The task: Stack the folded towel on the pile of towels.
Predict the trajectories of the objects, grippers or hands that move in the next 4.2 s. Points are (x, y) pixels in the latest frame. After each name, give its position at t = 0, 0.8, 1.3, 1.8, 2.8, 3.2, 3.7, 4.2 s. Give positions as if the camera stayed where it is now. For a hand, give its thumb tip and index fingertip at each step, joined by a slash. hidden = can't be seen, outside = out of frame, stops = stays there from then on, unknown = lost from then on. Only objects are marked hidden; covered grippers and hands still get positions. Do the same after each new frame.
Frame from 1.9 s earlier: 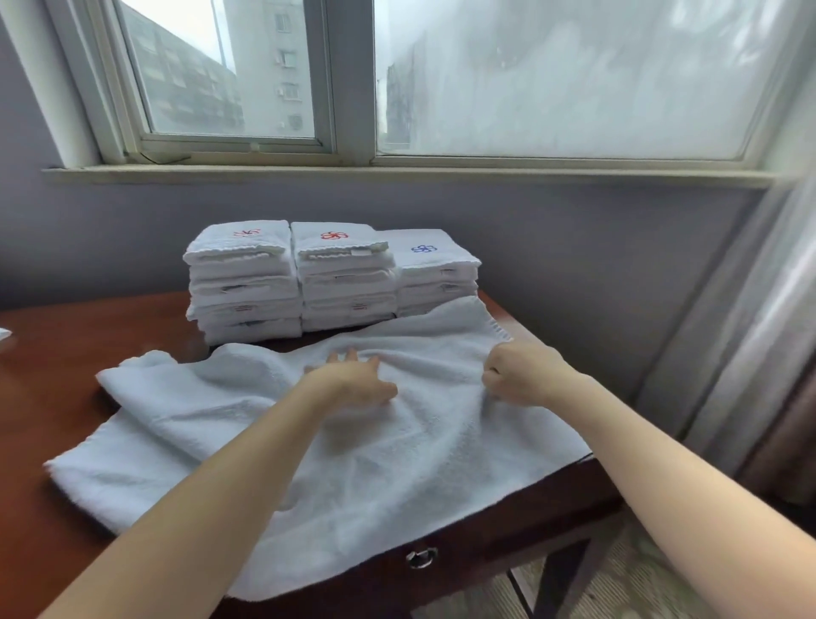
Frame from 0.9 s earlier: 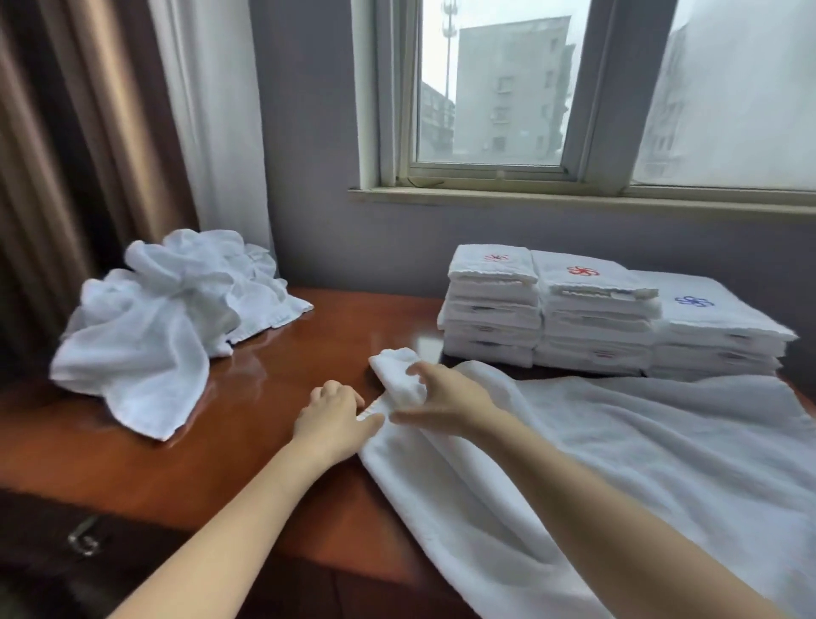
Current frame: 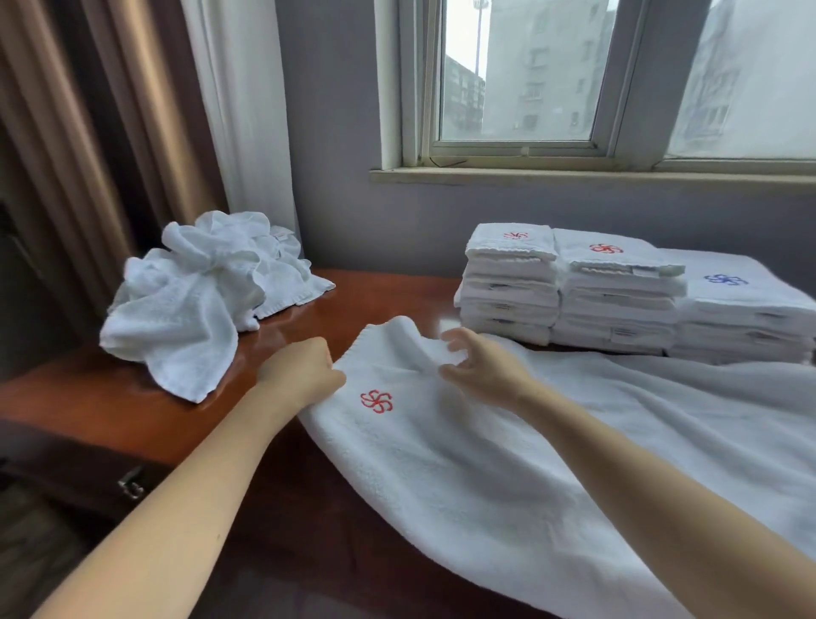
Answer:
white towel with red logo: (548, 466) (551, 475) (545, 476) (541, 486) (535, 467) (524, 371) (506, 370) (476, 390)
left hand: (332, 372)/(323, 372) (420, 386)/(415, 367) (412, 381)/(407, 382) (408, 373)/(406, 374) (399, 345)/(396, 353) (398, 289)/(395, 294) (390, 352)/(384, 352) (571, 397)/(565, 397)
right hand: (442, 365)/(440, 338) (503, 394)/(488, 374) (511, 394)/(500, 378) (523, 388)/(531, 391) (618, 387)/(624, 398) (627, 314)/(653, 331) (621, 384)/(635, 381) (691, 377)/(670, 376)

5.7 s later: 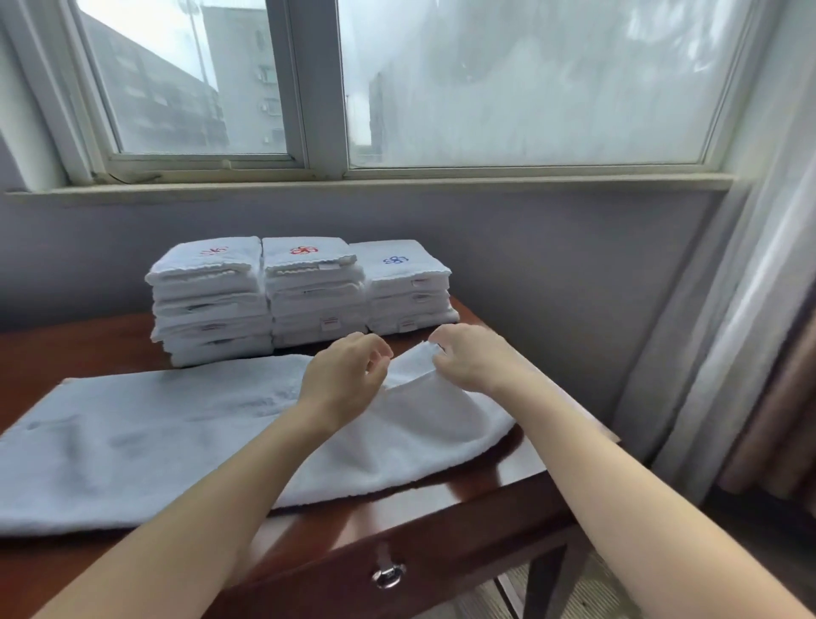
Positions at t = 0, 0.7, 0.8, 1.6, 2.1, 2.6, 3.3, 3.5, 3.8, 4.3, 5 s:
white towel with red logo: (249, 434) (249, 426) (246, 424) (289, 422) (285, 427) (297, 423) (338, 412) (322, 422) (282, 434) (274, 433) (270, 436)
left hand: (383, 355)/(388, 356) (357, 341)/(359, 352) (359, 339)/(356, 337) (394, 373)/(397, 373) (391, 380)/(385, 398) (399, 384)/(381, 390) (175, 400)/(185, 400) (124, 434)/(117, 415) (43, 468)/(5, 452) outside outside
right hand: (440, 351)/(431, 339) (419, 308)/(408, 304) (437, 291)/(426, 284) (416, 384)/(417, 365) (446, 387)/(451, 387) (488, 368)/(488, 374) (236, 411)/(227, 395) (165, 440)/(171, 450) (88, 464)/(107, 444) (65, 466)/(72, 449) (37, 477)/(46, 465)

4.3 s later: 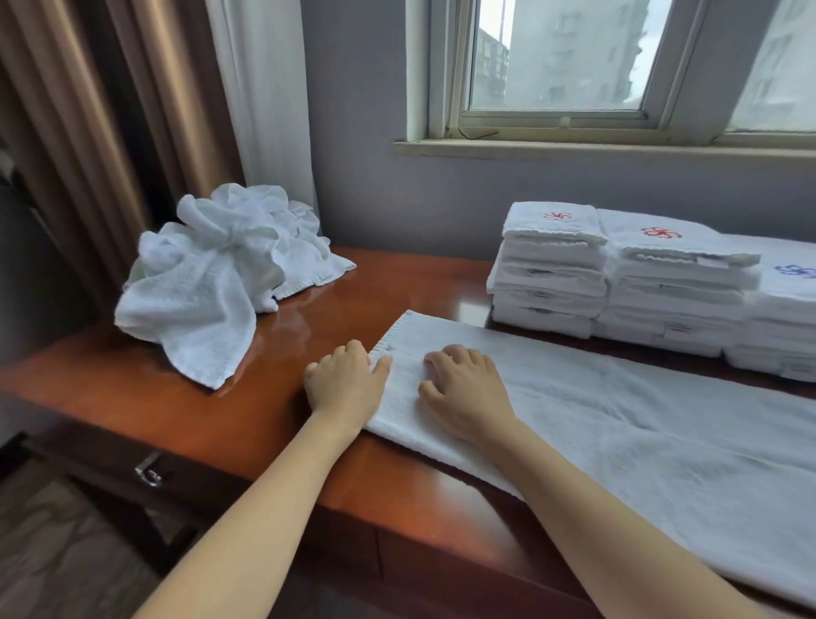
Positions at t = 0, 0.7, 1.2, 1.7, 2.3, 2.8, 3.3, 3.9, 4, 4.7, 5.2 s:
white towel with red logo: (599, 434) (592, 434) (602, 438) (600, 444) (606, 446) (601, 456) (610, 470) (569, 436) (555, 430) stops
left hand: (385, 352)/(362, 361) (370, 351)/(380, 335) (435, 361)/(418, 331) (478, 339)/(475, 328) (463, 332)/(469, 326) (439, 364)/(444, 365) (484, 407)/(470, 400) (430, 395)/(428, 361) (437, 391)/(441, 363) (743, 428)/(706, 446) (792, 483)/(793, 436)
right hand: (428, 378)/(427, 364) (411, 378)/(409, 369) (473, 366)/(471, 346) (559, 358)/(551, 336) (581, 349)/(580, 346) (591, 398)/(586, 392) (571, 438)/(557, 428) (488, 418)/(480, 410) (517, 420)/(506, 416) outside outside

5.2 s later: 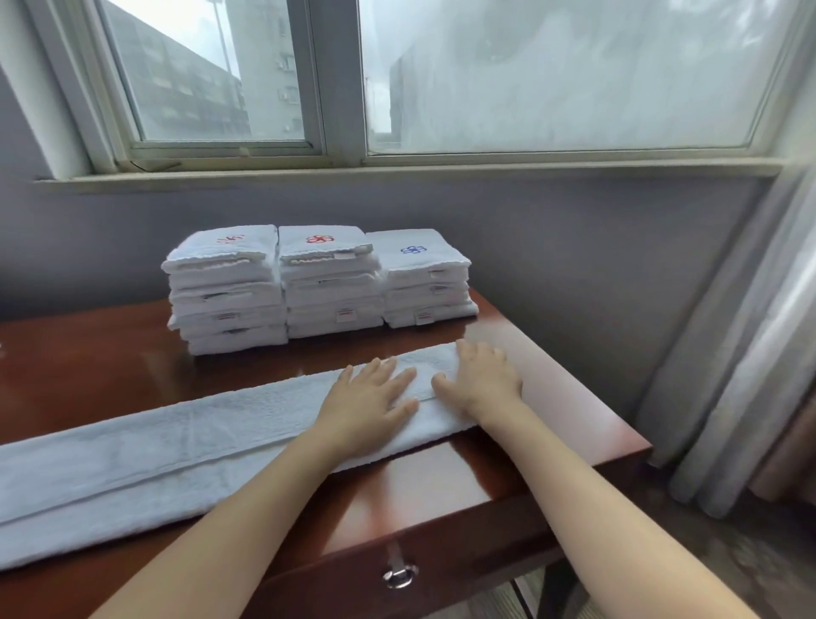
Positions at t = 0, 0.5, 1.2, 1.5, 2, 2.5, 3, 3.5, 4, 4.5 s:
white towel with red logo: (249, 440) (190, 457) (108, 475) (108, 479) (125, 474) (117, 475) (183, 445) (233, 433) (249, 426) (233, 428)
left hand: (411, 398)/(413, 364) (369, 334)/(390, 334) (236, 374)/(230, 396) (217, 383)/(213, 378) (244, 396)/(230, 367) (235, 414)/(228, 382) (290, 393)/(280, 365) (250, 410)/(236, 382) (7, 463)/outside outside
right hand: (439, 371)/(461, 347) (400, 325)/(410, 279) (289, 342)/(269, 322) (293, 362)/(271, 341) (276, 406)/(281, 361) (273, 404)/(269, 384) (319, 385)/(316, 362) (315, 385)/(317, 359) (53, 457)/(58, 418) (35, 471)/(46, 444)

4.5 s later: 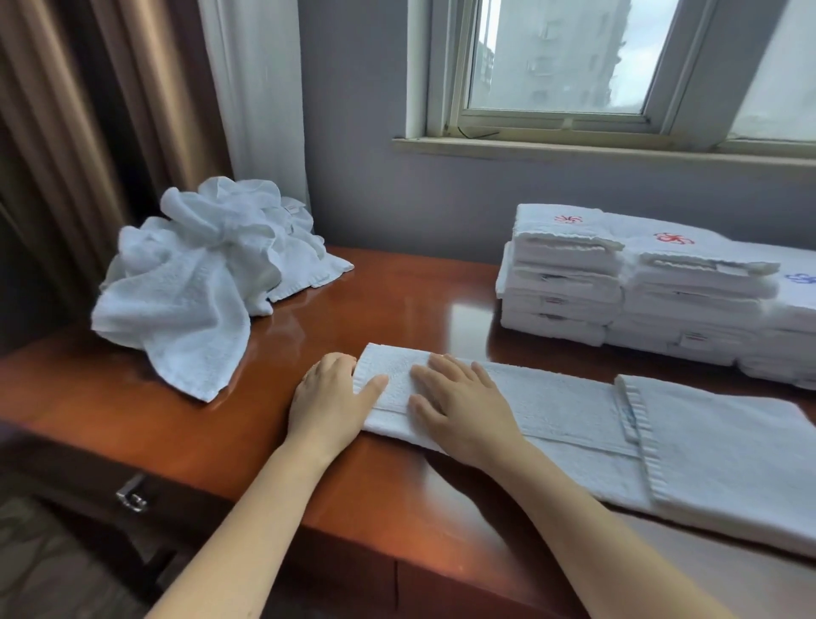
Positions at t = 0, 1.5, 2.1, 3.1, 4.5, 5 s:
white towel with red logo: (567, 428) (716, 454) (701, 455) (691, 483) outside outside
left hand: (380, 371)/(359, 374) (762, 447)/(714, 387) (767, 486)/(685, 386) (608, 474)/(589, 409) (714, 386)/(792, 280) outside
right hand: (412, 392)/(412, 370) outside (765, 421)/(732, 395) (747, 502)/(735, 418) outside outside

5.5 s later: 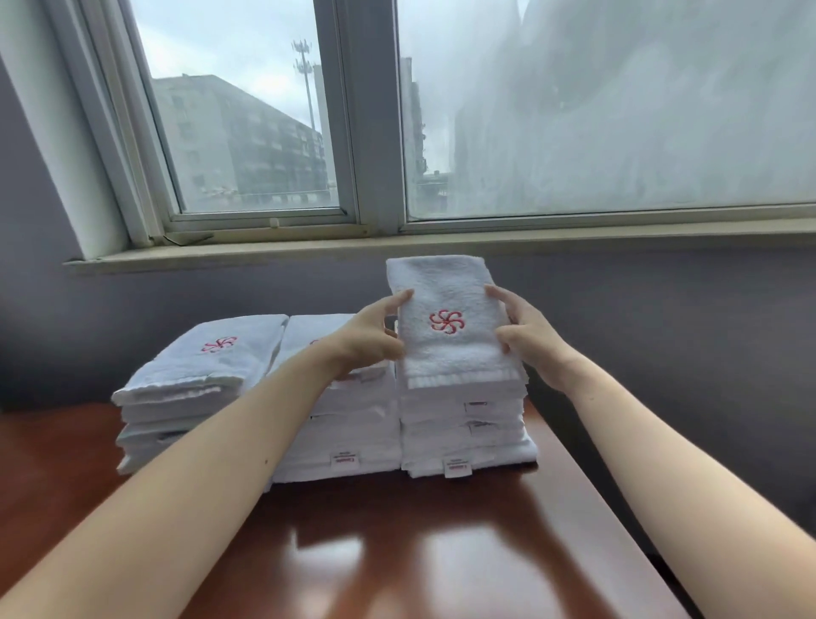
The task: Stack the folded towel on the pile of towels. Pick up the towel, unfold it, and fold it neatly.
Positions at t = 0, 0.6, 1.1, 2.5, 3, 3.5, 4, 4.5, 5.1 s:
white towel with red logo: (451, 322) (447, 340) (412, 373) stops
left hand: (395, 357)/(408, 297) (433, 369)/(421, 381) (347, 406)/(342, 354) outside outside outside outside (65, 584)/(105, 563) outside/(182, 608)
right hand: (503, 345)/(485, 294) (493, 354)/(480, 327) (393, 388)/(369, 347) outside outside outside (158, 542)/(116, 579) outside/(106, 581) outside/(188, 607)

